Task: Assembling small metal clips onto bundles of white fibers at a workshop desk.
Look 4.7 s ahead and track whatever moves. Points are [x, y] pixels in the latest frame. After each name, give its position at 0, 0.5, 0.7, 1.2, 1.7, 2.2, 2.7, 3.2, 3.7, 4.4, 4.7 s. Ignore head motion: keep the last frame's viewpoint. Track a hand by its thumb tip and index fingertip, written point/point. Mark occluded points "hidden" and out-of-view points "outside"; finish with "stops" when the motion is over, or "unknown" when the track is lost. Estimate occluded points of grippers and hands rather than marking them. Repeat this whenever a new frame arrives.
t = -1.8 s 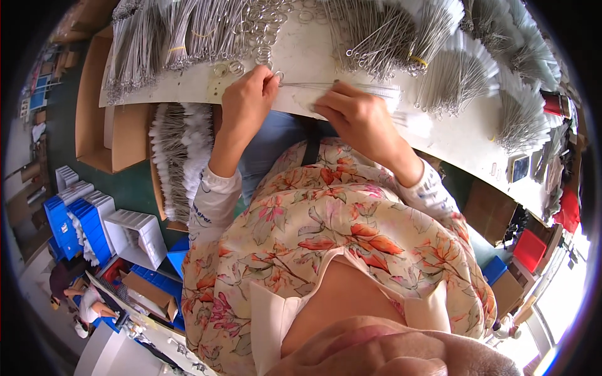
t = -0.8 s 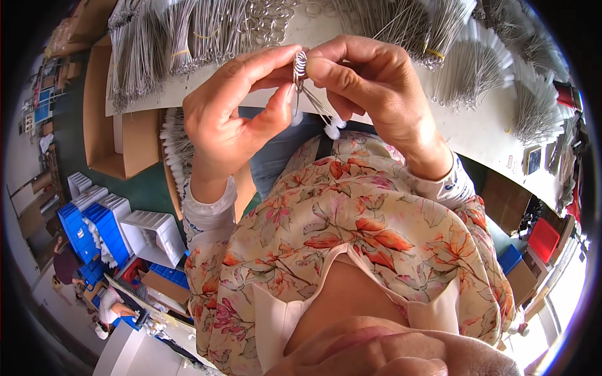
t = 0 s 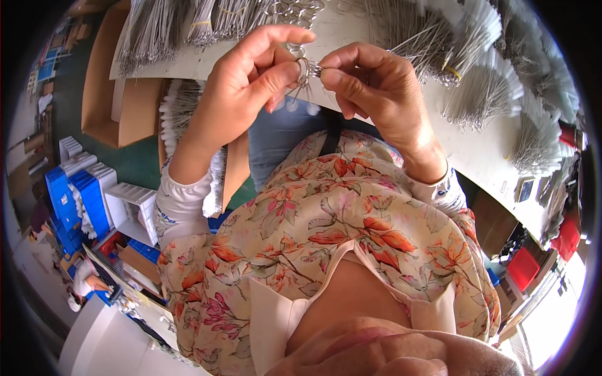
bunch of white wire brushes on a ring: [301, 83] [258, 101] [249, 120] [202, 98] hidden hidden hidden hidden hidden hidden hidden
left hand: [293, 57]/[304, 63] [237, 66]/[256, 65] [215, 67]/[238, 66] [212, 124]/[211, 122] [202, 83]/[220, 70] outside unknown
right hand: [327, 77]/[323, 76] [283, 99]/[280, 94] [256, 101]/[252, 87] [305, 121]/[301, 116] [328, 87]/[323, 83] unknown

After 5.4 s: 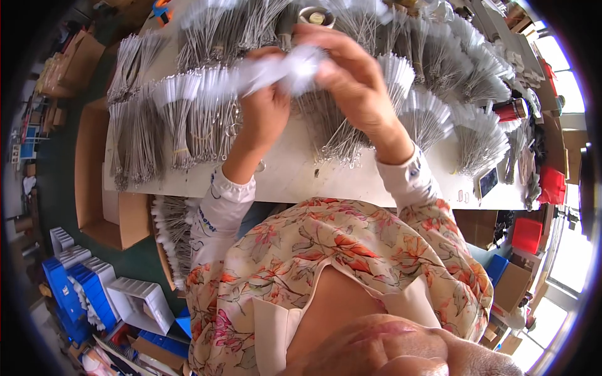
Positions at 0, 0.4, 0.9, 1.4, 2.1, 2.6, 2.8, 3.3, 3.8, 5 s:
bunch of white wire brushes on a ring: [287, 71] [317, 77] [307, 169] [393, 172] [282, 133] [322, 164] [278, 135] [269, 151] [308, 167] [308, 167]
left hand: [286, 68]/[286, 56] [301, 152]/[303, 145] [285, 189]/[282, 180] [259, 107]/[257, 102] [282, 118]/[285, 107] [267, 153]/[273, 132] [267, 149]/[271, 127] [261, 147]/[272, 128] [222, 106]/[213, 107] [140, 123]/[139, 126]
right hand: [321, 66]/[305, 42] [326, 91]/[313, 98] [300, 178]/[304, 177] [339, 173]/[340, 174] [290, 140]/[290, 135] [287, 169]/[284, 165] [291, 141]/[281, 144] [279, 161]/[278, 158] [292, 122]/[295, 119] [412, 109]/[416, 109]

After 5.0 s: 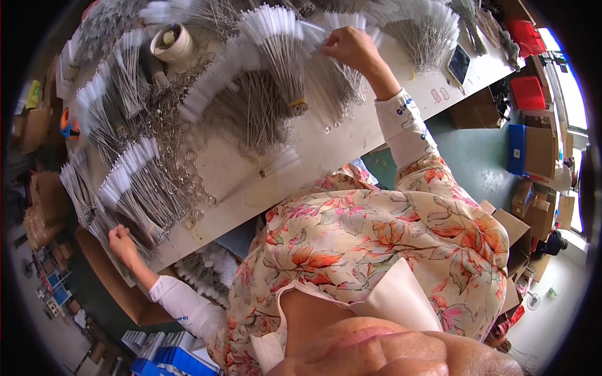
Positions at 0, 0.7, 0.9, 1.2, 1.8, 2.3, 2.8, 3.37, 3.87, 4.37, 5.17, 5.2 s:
bunch of white wire brushes on a ring: [259, 173] [259, 173] [259, 173] [259, 173] [259, 173] [259, 173] [259, 173] [254, 172] [208, 201] [184, 193] [177, 202] [177, 202]
bunch of loose white wire brushes: hidden [91, 227] [94, 223] [104, 192] [229, 199] [203, 202] [320, 155] [275, 156] [216, 202] [164, 183] [171, 209] [171, 209]
left hand: [119, 225]/[120, 227] [107, 233]/[107, 225] [111, 233]/[115, 222] [144, 207]/[146, 190] [218, 160]/[207, 159] [221, 244]/[166, 160] [267, 201]/[256, 194] [202, 196]/[203, 193] [193, 207]/[192, 195] [175, 203]/[156, 191] [158, 205]/[136, 194] [156, 205]/[134, 194]
right hand: [325, 43]/[332, 40] [395, 12]/[398, 11] outside outside [192, 125]/[181, 140] [207, 201]/[208, 202] [297, 171]/[295, 167] [233, 193]/[230, 188] [215, 197]/[221, 200] [168, 184]/[170, 178] [159, 195]/[162, 195] [159, 195]/[161, 194]

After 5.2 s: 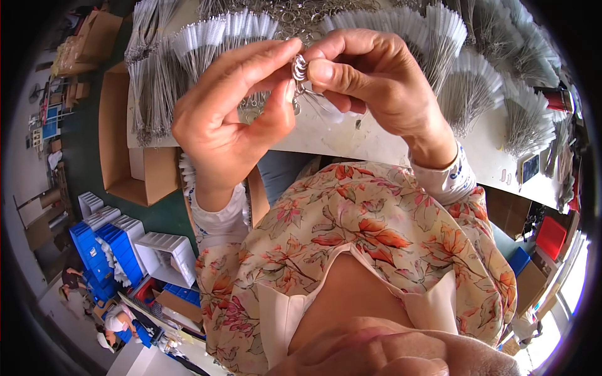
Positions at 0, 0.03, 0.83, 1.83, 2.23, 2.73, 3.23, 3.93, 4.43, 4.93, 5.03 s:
bunch of white wire brushes on a ring: [309, 92] [309, 92] [291, 62] [204, 160] [203, 154] hidden hidden hidden hidden hidden hidden
bunch of loose white wire brushes: [309, 92] [309, 92] [291, 63] [200, 167] [206, 150] hidden hidden hidden hidden hidden hidden
left hand: [286, 76]/[285, 38] [284, 74]/[283, 36] [282, 47]/[293, 42] [136, 129]/[163, 123] [222, 163]/[221, 160] [247, 173]/[247, 169] outside outside outside outside outside
right hand: [318, 66]/[305, 70] [318, 66]/[304, 68] [317, 46]/[308, 48] [292, 118]/[285, 108] [298, 142]/[293, 139] [301, 131]/[297, 129] [436, 7]/[429, 2] outside outside outside outside

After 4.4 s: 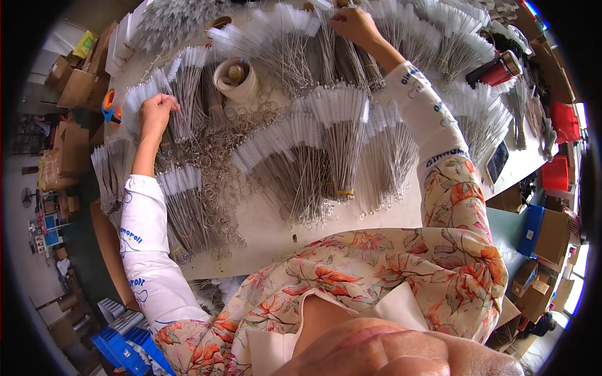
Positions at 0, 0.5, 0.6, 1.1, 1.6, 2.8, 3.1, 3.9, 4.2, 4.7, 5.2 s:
bunch of white wire brushes on a ring: [171, 77] [125, 82] [122, 86] [135, 159] [204, 143] [293, 250] [379, 201] [278, 233] [275, 230] [226, 245] [225, 247]
left hand: [173, 98]/[174, 103] [135, 101]/[140, 101] [130, 108]/[136, 104] [144, 184]/[158, 179] [256, 169]/[249, 143] [284, 256]/[279, 248] [237, 173]/[236, 168] [225, 234]/[227, 224] [234, 245]/[232, 231] [226, 241]/[216, 230] [225, 244]/[217, 234]
right hand: [331, 23]/[333, 19] [331, 16]/[331, 17] [341, 7]/[342, 8] [406, 23]/[412, 25] [277, 111]/[258, 109] [290, 250]/[294, 251] [331, 218]/[333, 215] [256, 244]/[246, 244] [250, 256]/[242, 253] [231, 240]/[232, 237] [232, 242]/[232, 240]

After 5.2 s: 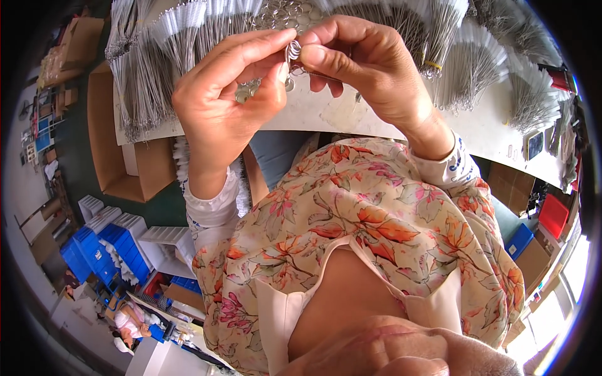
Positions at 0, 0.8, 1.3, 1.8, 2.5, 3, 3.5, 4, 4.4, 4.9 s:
bunch of white wire brushes on a ring: [294, 53] [372, 104] [356, 97] stops
bunch of loose white wire brushes: hidden hidden hidden hidden [100, 40] [148, 25] outside [284, 93] [327, 45] [349, 90]
left hand: [279, 64]/[284, 33] [243, 32]/[231, 36] [222, 20]/[218, 24] [139, 81]/[136, 83] [116, 60]/[115, 57] [151, 37]/[159, 31] [258, 10]/[272, 2] [325, 22]/[322, 12] [338, 67]/outside [349, 99]/[339, 80]
right hand: [306, 51]/[300, 55] [307, 98]/[306, 94] [342, 20]/[350, 19] unknown

